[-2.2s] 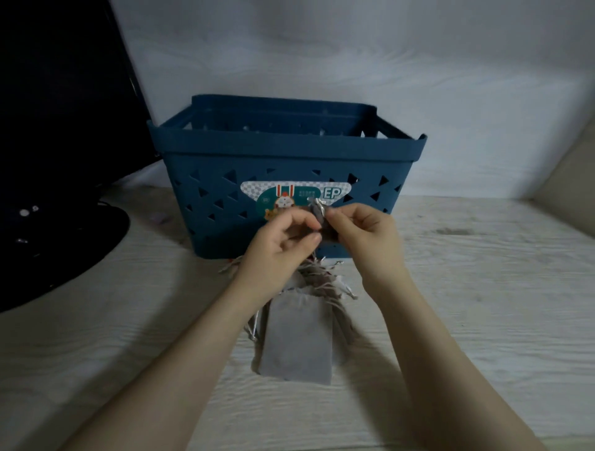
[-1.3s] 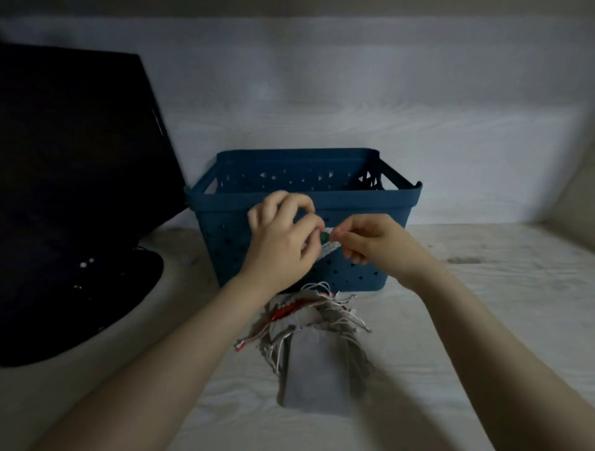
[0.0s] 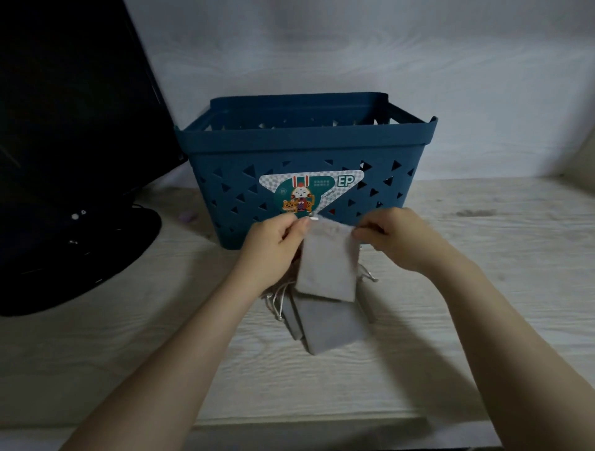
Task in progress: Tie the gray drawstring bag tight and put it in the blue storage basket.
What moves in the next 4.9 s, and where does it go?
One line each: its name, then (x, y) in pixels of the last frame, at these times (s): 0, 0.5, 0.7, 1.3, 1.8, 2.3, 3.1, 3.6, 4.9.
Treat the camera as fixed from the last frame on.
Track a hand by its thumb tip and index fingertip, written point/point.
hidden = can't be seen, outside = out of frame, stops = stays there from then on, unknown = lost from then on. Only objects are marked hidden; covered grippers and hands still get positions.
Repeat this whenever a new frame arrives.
gray drawstring bag: (328, 260) (344, 232) (344, 243) (331, 274) (333, 273) (336, 275) (336, 274) (336, 256) (341, 264)
left hand: (307, 216)/(288, 244) (285, 192)/(289, 201) (290, 201)/(291, 208) (306, 194)/(314, 212) (335, 217)/(341, 215) (313, 213)/(308, 229) (320, 215)/(324, 241) (320, 215)/(319, 231) (333, 216)/(336, 200)
right hand: (354, 229)/(360, 238) (390, 170)/(397, 195) (395, 180)/(393, 196) (314, 219)/(307, 227) (339, 201)/(333, 205) (353, 199)/(349, 209) (329, 224)/(323, 227) (345, 203)/(329, 231) (334, 222)/(324, 231)

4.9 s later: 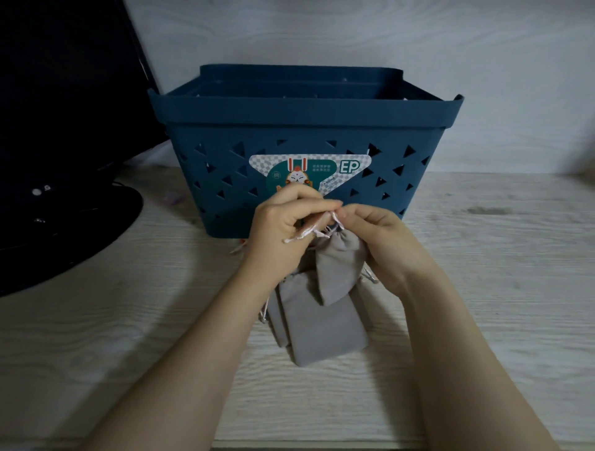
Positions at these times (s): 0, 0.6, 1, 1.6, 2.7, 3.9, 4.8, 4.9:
gray drawstring bag: (338, 263) (346, 241) (336, 253) (333, 274) (335, 262) (329, 268) (326, 253) (326, 251)
left hand: (332, 208)/(337, 189) (318, 191)/(333, 194) (296, 180)/(299, 214) (331, 214)/(325, 221) (325, 211)/(335, 222) (319, 212)/(323, 206) (319, 204)/(317, 204) (317, 200)/(320, 210)
right hand: (333, 215)/(321, 224) (384, 188)/(394, 219) (368, 191)/(369, 221) (328, 203)/(320, 224) (347, 231)/(336, 231) (329, 216)/(329, 228) (336, 208)/(335, 215) (342, 206)/(343, 213)

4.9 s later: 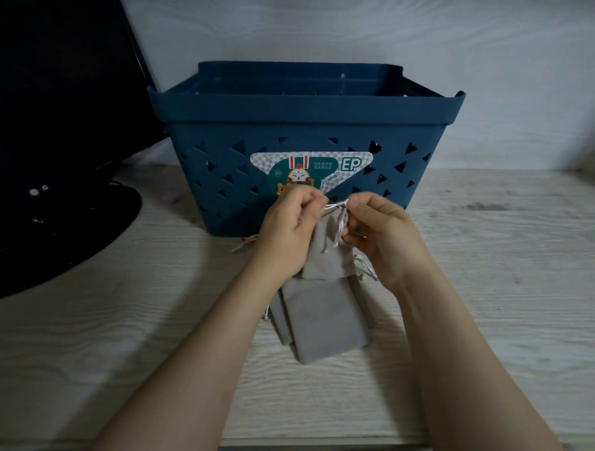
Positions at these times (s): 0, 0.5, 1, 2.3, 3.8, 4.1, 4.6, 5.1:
gray drawstring bag: (328, 249) (326, 245) (332, 237) hidden hidden hidden hidden hidden
gray drawstring bag: (324, 319) (324, 319) (324, 319) (324, 319) (349, 257) (355, 238) (335, 235) (346, 236)
left hand: (319, 198)/(322, 208) (310, 190)/(334, 197) (323, 189)/(340, 191) (310, 97)/(313, 107) (302, 208)/(296, 232) (275, 182)/(271, 204) (262, 182)/(269, 192) (262, 181)/(271, 194)
right hand: (344, 203)/(345, 211) (348, 201)/(351, 210) (354, 193)/(355, 203) (395, 117)/(381, 113) (392, 214)/(398, 237) (395, 188)/(393, 205) (380, 174)/(357, 182) (397, 194)/(406, 206)

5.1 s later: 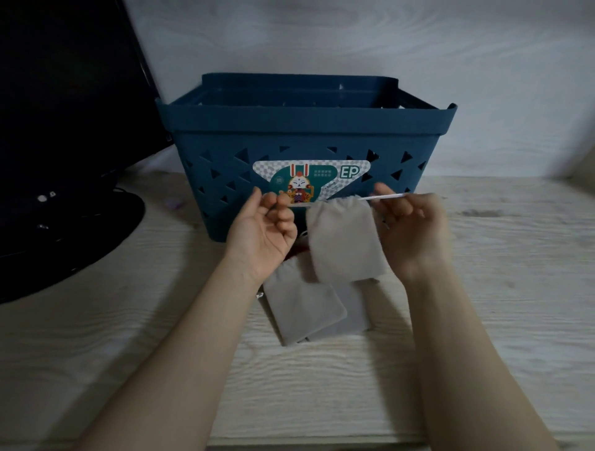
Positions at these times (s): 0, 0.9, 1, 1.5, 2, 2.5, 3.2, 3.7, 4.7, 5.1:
gray drawstring bag: (346, 240) (326, 279) (326, 278) (331, 285) (337, 291) (343, 287) (327, 259) (333, 265) (336, 260) (332, 258)
left hand: (264, 187)/(273, 200) (285, 183)/(315, 195) (286, 181)/(316, 190) (325, 220)/(332, 232) (338, 231)/(324, 250) (329, 216)/(328, 247) (315, 210)/(321, 222) (314, 214)/(321, 213) (310, 204)/(321, 203) (299, 188)/(300, 220)
right hand: (394, 200)/(402, 212) (305, 230)/(299, 237) (305, 228)/(301, 238) (338, 206)/(325, 211) (341, 214)/(320, 191) (339, 212)/(335, 198) (322, 225)/(316, 213) (332, 223)/(329, 228) (365, 193)/(376, 224) (390, 187)/(385, 209)

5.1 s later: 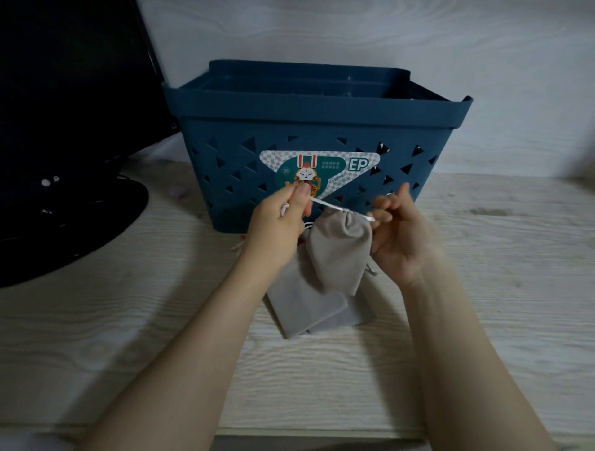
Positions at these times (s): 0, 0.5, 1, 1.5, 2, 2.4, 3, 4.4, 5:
gray drawstring bag: (339, 251) (315, 268) (325, 262) (315, 290) (322, 273) (322, 261) (327, 263) (329, 224) (325, 238)
left hand: (307, 180)/(306, 212) (313, 187)/(327, 205) (329, 209)/(337, 223) (347, 228)/(343, 246) (333, 212)/(340, 229) (325, 214)/(334, 223) (322, 217)/(326, 219) (329, 207)/(325, 209) (303, 215)/(308, 224)
right hand: (399, 182)/(394, 203) (328, 210)/(321, 218) (360, 191)/(347, 204) (345, 194)/(328, 210) (338, 218)/(327, 195) (329, 214)/(329, 214) (330, 220)/(323, 218) (333, 214)/(327, 216) (323, 225)/(333, 222)

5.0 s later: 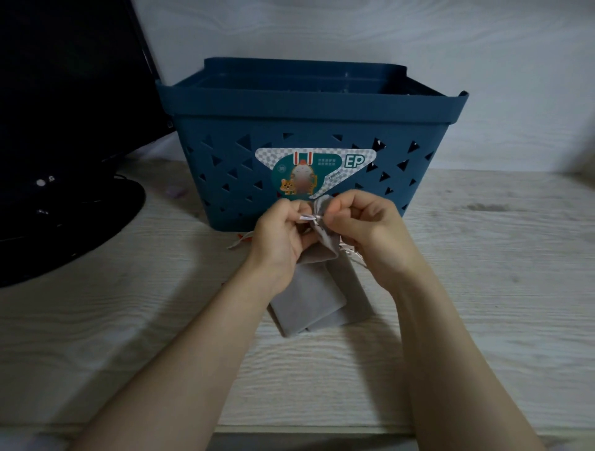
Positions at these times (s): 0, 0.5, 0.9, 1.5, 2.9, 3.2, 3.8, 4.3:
gray drawstring bag: (322, 235) (321, 246) (315, 240) (330, 174) hidden hidden hidden hidden
gray drawstring bag: (306, 298) (306, 298) (306, 298) (306, 298) (302, 293) (314, 286) (340, 267) (336, 228)
left hand: (299, 213)/(304, 221) (310, 212)/(322, 223) (309, 199)/(314, 209) (325, 163)/(323, 143) (294, 252)/(283, 245) (302, 233)/(295, 235) (317, 212)/(305, 229) (299, 171)/(301, 177)
right hand: (319, 222)/(329, 220) (323, 221)/(321, 225) (305, 223)/(309, 212) (347, 137)/(353, 123) (323, 251)/(310, 246) (323, 240)/(321, 244) (371, 201)/(360, 202) (391, 187)/(388, 181)

